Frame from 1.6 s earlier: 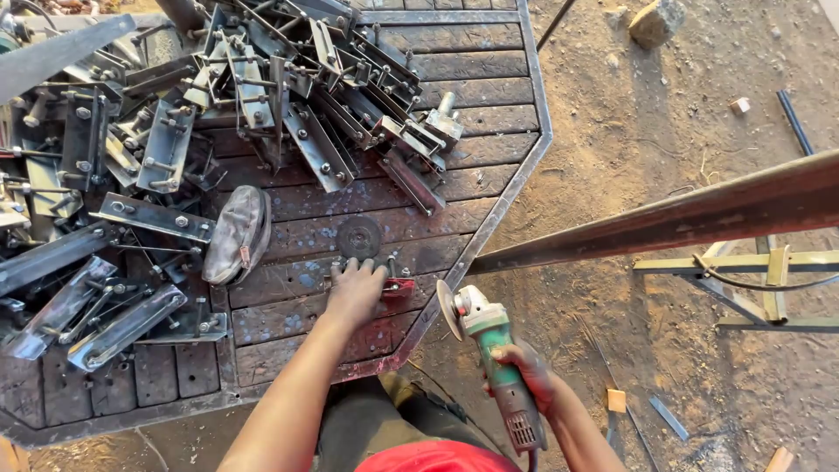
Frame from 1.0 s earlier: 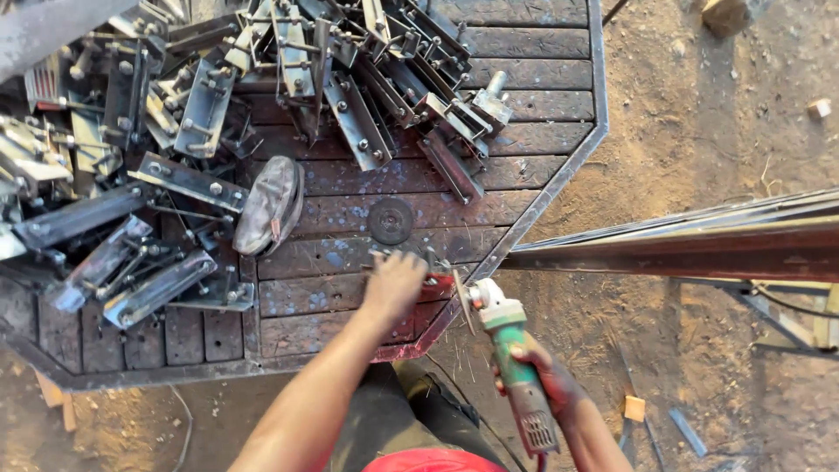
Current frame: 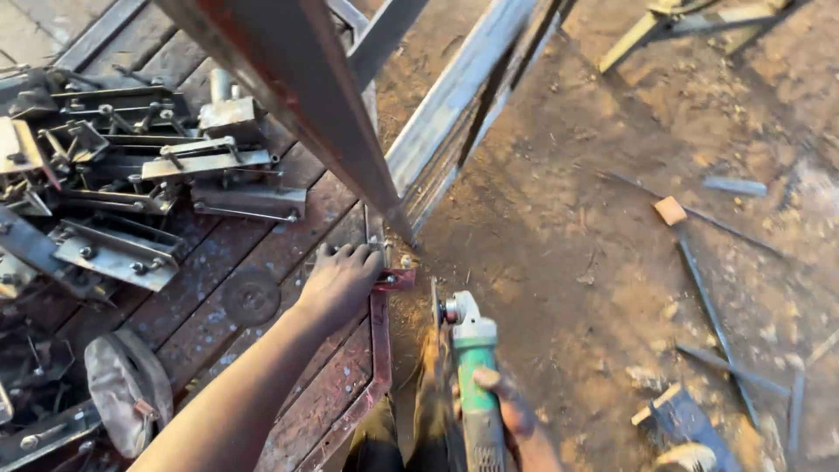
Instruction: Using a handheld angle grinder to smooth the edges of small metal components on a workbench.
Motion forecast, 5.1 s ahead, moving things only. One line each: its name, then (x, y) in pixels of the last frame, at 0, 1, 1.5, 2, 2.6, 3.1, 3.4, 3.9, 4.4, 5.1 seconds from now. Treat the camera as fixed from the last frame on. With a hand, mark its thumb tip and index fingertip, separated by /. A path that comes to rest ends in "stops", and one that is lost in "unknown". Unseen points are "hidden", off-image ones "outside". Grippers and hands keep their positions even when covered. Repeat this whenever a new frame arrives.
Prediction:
green angle grinder: (476, 374) (478, 328) (482, 337) (486, 337) (471, 351) (475, 334) (489, 332) (475, 361) (462, 335) (473, 337)
right hand: (475, 376)/(460, 360) (471, 353)/(475, 302) (487, 345)/(461, 338) (485, 351)/(471, 314) (479, 354)/(449, 353) (481, 329)/(452, 338) (489, 335)/(470, 326) (475, 371)/(457, 351) (458, 338)/(452, 314) (465, 335)/(465, 322)

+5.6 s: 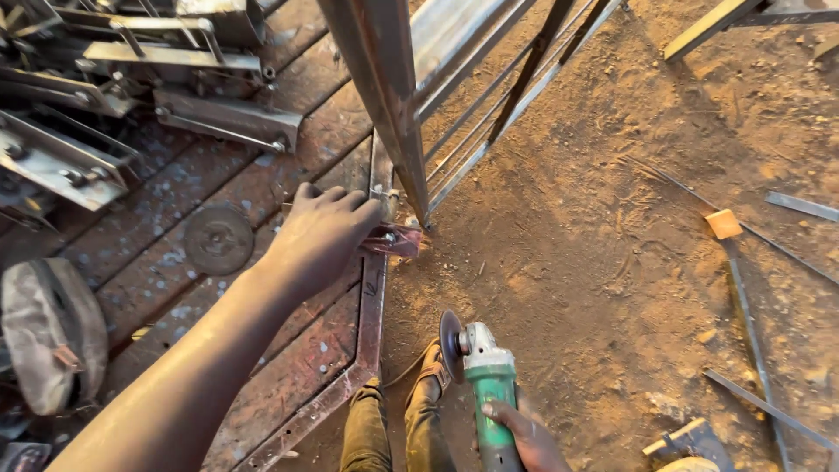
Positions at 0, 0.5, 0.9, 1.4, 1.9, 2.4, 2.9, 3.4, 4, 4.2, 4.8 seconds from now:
green angle grinder: (492, 391) (515, 420) (512, 426) (502, 433) (500, 420) (511, 413) (466, 414) (478, 392) (489, 390) (495, 390) (503, 390)
steel angle bracket with bolts and red paint: (364, 232) (272, 281) (272, 296) (378, 273) (389, 245) (378, 273) (377, 282) stops
left hand: (342, 234)/(363, 227) (269, 270)/(269, 279) (237, 316)/(275, 285) (386, 292)/(405, 269) (383, 218)/(375, 234) (392, 246)/(371, 262) (386, 243)/(367, 270) stops
right hand: (487, 402)/(486, 401) (507, 437)/(505, 426) (506, 440)/(509, 415) (494, 446)/(495, 428) (496, 431)/(493, 404) (508, 431)/(499, 390) (470, 432)/(436, 406) (478, 411)/(455, 403) (494, 407)/(463, 403) (510, 401)/(467, 396) (503, 406)/(481, 364)

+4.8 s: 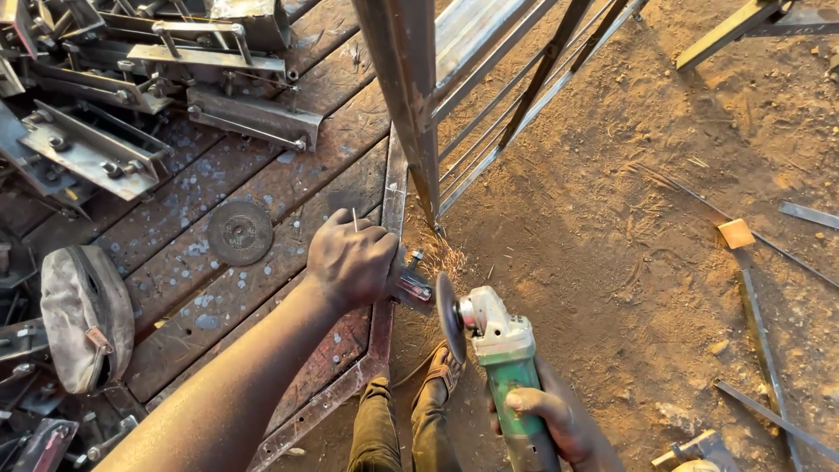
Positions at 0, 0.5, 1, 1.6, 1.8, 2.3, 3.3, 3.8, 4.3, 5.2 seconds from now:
green angle grinder: (511, 384) (490, 409) (481, 423) (511, 426) (502, 435) (508, 425) (486, 390) (502, 408) (497, 413) (472, 384)
steel angle bracket with bolts and red paint: (388, 277) (388, 274) (388, 275) (394, 264) (390, 271) (388, 250) (396, 245) (398, 253) (384, 258) (390, 246)
left hand: (397, 242)/(382, 261) (401, 239)/(380, 261) (402, 237)/(381, 261) (379, 292)/(406, 253) (373, 281)/(383, 271) (374, 245)/(398, 219) (417, 229)/(431, 221) (379, 257)/(414, 250) (376, 272)/(402, 258) (403, 273)/(395, 258)
right hand: (511, 399)/(490, 360) (487, 434)/(473, 372) (486, 442)/(458, 420) (517, 440)/(490, 432) (503, 452)/(481, 435) (508, 437)/(491, 410) (481, 403)/(473, 372) (497, 420)/(490, 395) (494, 430)/(478, 405) (469, 397)/(447, 370)

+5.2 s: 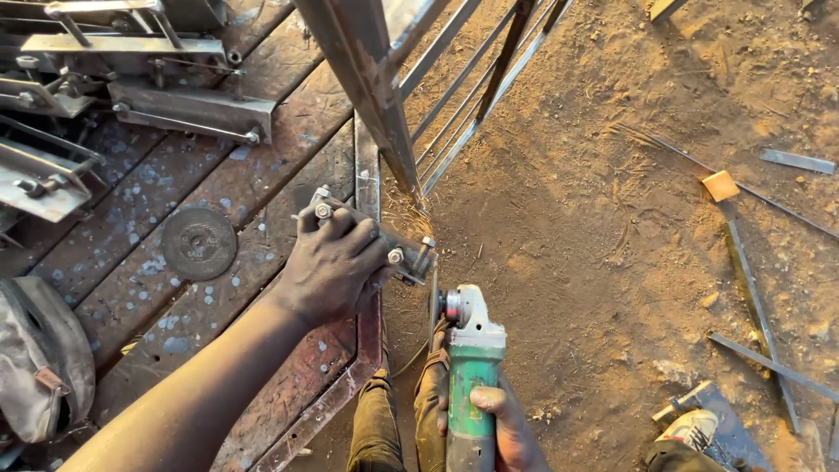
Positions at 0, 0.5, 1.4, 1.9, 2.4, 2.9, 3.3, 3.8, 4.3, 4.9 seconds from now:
green angle grinder: (473, 378) (498, 349) (491, 351) (504, 356) (520, 349) (521, 354) (501, 350) (494, 357) (511, 326) (509, 360)
right hand: (472, 393)/(446, 364) (496, 365)/(483, 333) (503, 362)/(458, 351) (504, 374)/(488, 338) (508, 369)/(504, 308) (517, 374)/(501, 325) (506, 366)/(479, 342) (491, 376)/(473, 347) (511, 341)/(493, 317) (514, 379)/(491, 346)

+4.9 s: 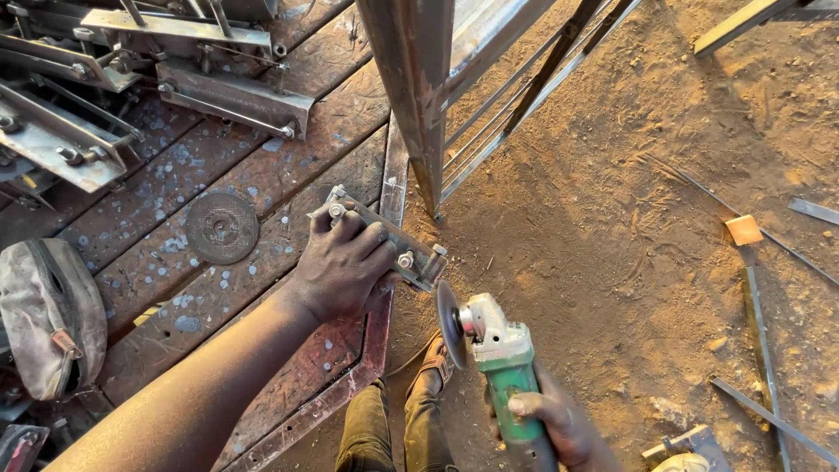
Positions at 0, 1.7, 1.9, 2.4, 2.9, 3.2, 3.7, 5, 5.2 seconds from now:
green angle grinder: (510, 384) hidden hidden (526, 428) (505, 439) (504, 420) (503, 411) (479, 383) (498, 375)
steel angle bracket with bolts and red paint: (378, 241) (367, 255) (354, 258) (367, 247) (368, 263) (367, 268) (371, 268) (368, 255) (367, 252)
left hand: (399, 274)/(381, 254) (372, 297)/(373, 279) (322, 281)/(327, 294) (345, 258)/(338, 264) (357, 265)/(377, 250) (358, 263)/(377, 254) (360, 267)/(391, 255) (390, 225)/(389, 228) (388, 224)/(388, 226)

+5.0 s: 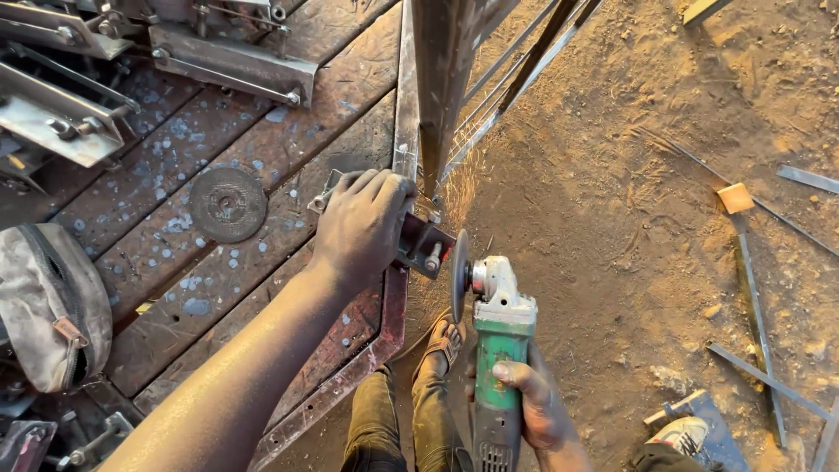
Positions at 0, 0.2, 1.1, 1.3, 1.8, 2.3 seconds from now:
green angle grinder: (501, 354) (520, 345) (540, 338) (532, 330) (532, 343) (526, 347)
right hand: (499, 371)/(490, 333) (515, 362)/(511, 320) (514, 364)/(541, 315) (513, 358)/(537, 301) (532, 359)/(510, 318) (531, 364)/(504, 337)

